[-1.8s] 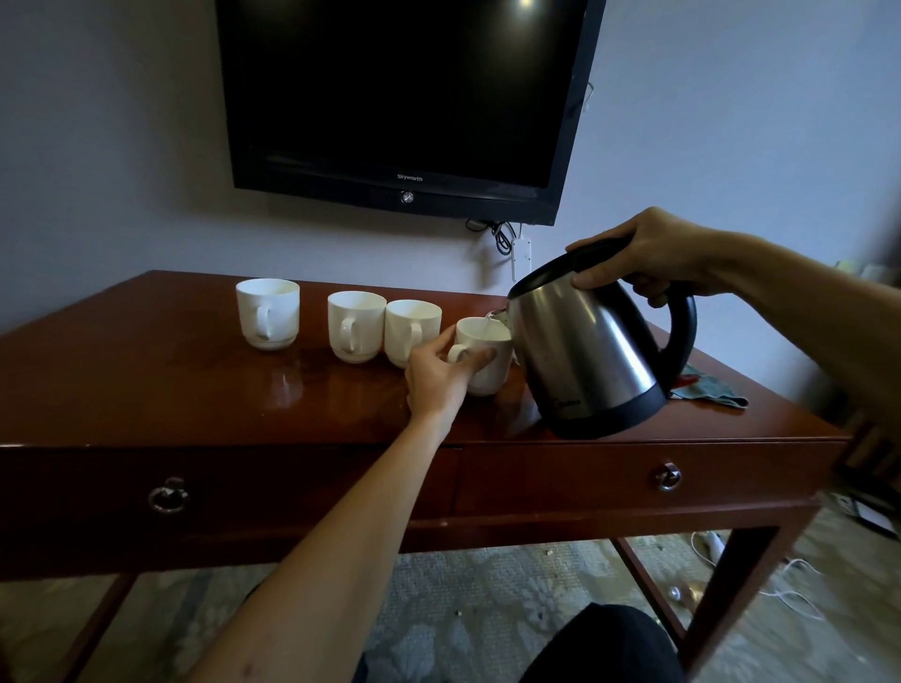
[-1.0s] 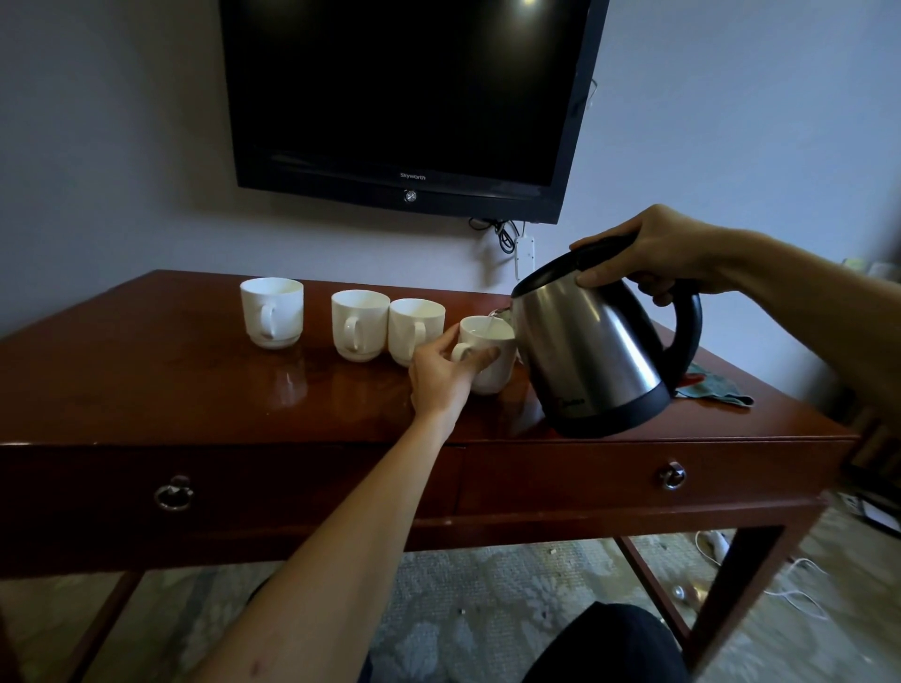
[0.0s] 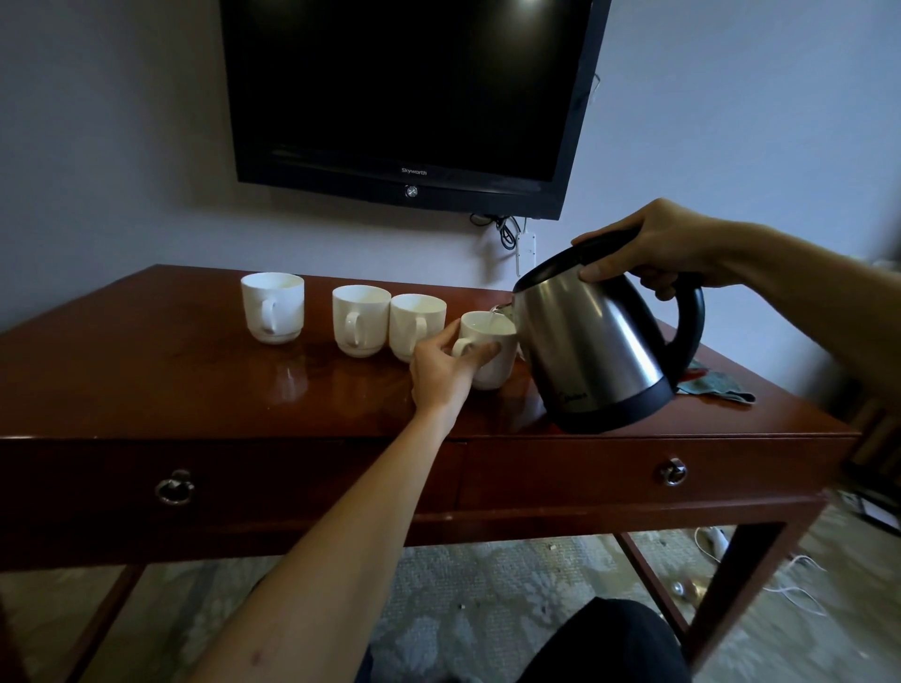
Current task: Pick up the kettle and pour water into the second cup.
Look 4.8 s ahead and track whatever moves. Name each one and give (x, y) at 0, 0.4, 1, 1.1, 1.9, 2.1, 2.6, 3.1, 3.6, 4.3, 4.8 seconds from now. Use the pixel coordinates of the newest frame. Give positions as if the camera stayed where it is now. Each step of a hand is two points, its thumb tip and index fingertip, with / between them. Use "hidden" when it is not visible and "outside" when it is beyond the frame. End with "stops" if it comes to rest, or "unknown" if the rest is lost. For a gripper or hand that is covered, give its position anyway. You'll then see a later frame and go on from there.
right hand: (583, 278)/(573, 258) (583, 277)/(573, 258) (583, 277)/(572, 258) (583, 278)/(573, 258) (584, 276)/(572, 257) (585, 276)/(573, 257) (582, 276)/(570, 255) (581, 279)/(567, 259) (580, 279)/(569, 259) (578, 278)/(567, 260) (630, 299)/(633, 266)

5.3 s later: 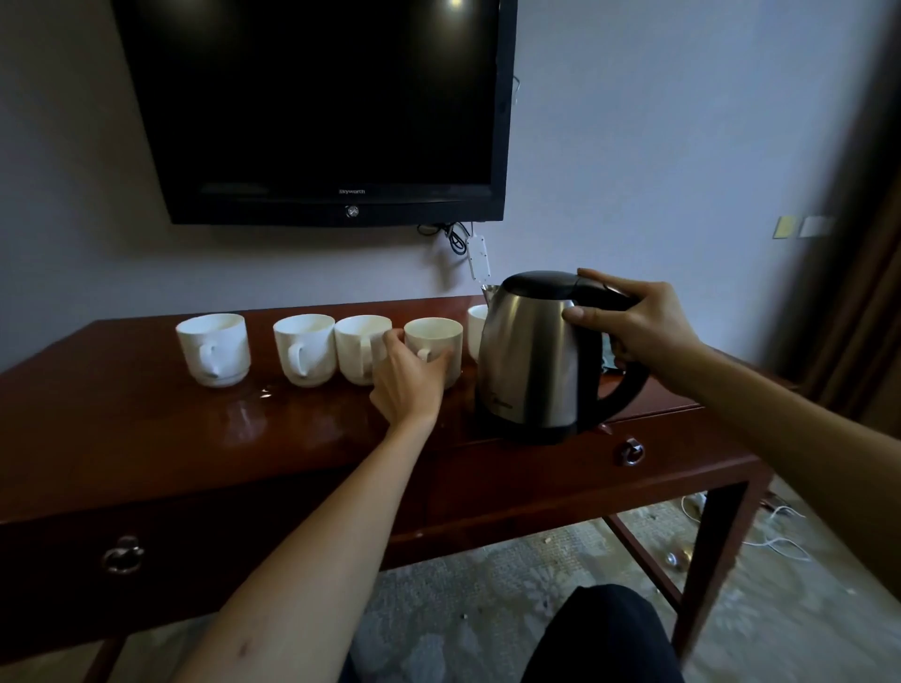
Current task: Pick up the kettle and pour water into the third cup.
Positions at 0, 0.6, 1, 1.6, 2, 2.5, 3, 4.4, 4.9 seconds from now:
stainless steel kettle with black handle: (543, 355) (544, 354) (541, 353) (542, 355) (516, 352) (474, 342) stops
white ceramic mug: (363, 348) (363, 348) (363, 348) (363, 346) (374, 358) (381, 371) stops
left hand: (447, 344)/(402, 334) (461, 330)/(418, 330) (465, 325)/(418, 323) (375, 357)/(333, 342) (387, 357)/(348, 348) (378, 366)/(338, 344) stops
right hand: (567, 312)/(579, 272) (568, 311)/(579, 270) (569, 309)/(579, 267) (565, 312)/(573, 271) (535, 305)/(534, 264) (458, 285)/(447, 261) (448, 285)/(436, 269) (444, 286)/(451, 273) (444, 286)/(444, 272)

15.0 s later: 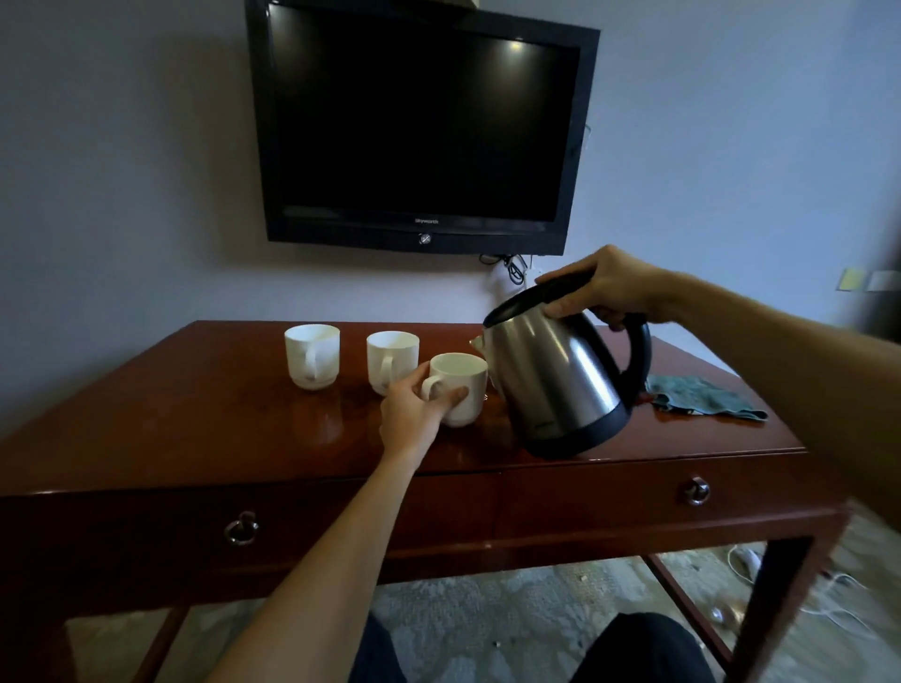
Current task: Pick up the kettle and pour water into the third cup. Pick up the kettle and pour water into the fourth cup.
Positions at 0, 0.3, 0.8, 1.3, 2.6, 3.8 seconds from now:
stainless steel kettle with black handle: (558, 368) (568, 386) (575, 391) (575, 387) (574, 387) (543, 369)
white ceramic mug: (459, 389) (459, 386) (458, 374) (464, 362) stops
white ceramic mug: (393, 362) (393, 362) (393, 362) (393, 362) (397, 359) (433, 391)
left hand: (464, 386)/(429, 362) (469, 384)/(428, 363) (473, 372)/(436, 365) (480, 359)/(437, 351) (421, 363)/(366, 351) (432, 389)/(404, 364)
right hand: (548, 313)/(537, 288) (598, 341)/(594, 305) (605, 352)/(611, 310) (606, 351)/(609, 311) (601, 348)/(606, 305) (532, 319)/(515, 292)

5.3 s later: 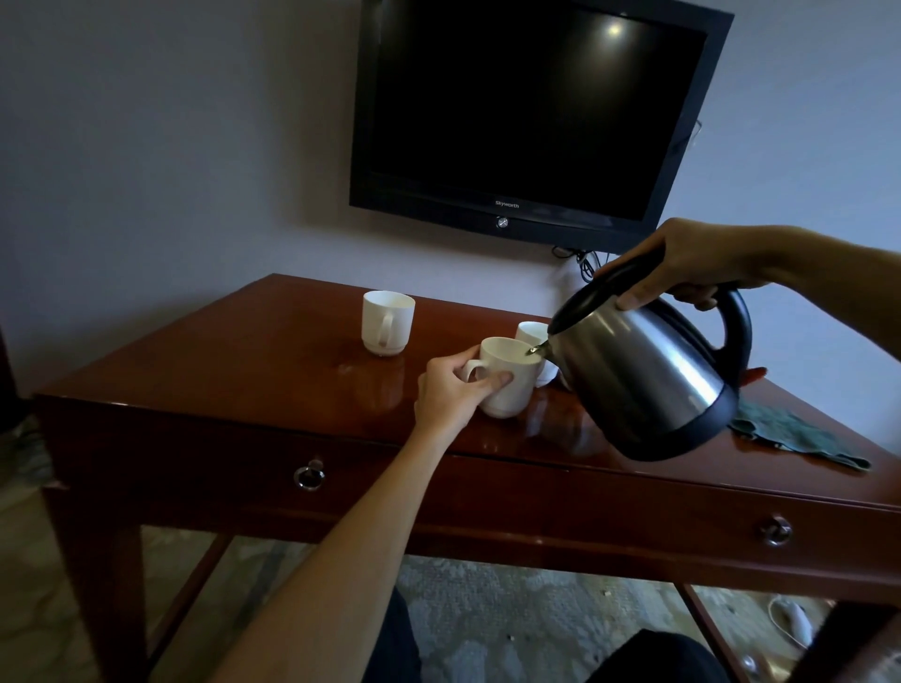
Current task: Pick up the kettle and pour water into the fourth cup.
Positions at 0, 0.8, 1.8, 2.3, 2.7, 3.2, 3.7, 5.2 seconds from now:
right hand: (625, 304)/(602, 288) (614, 298)/(590, 282) (611, 296)/(588, 279) stops

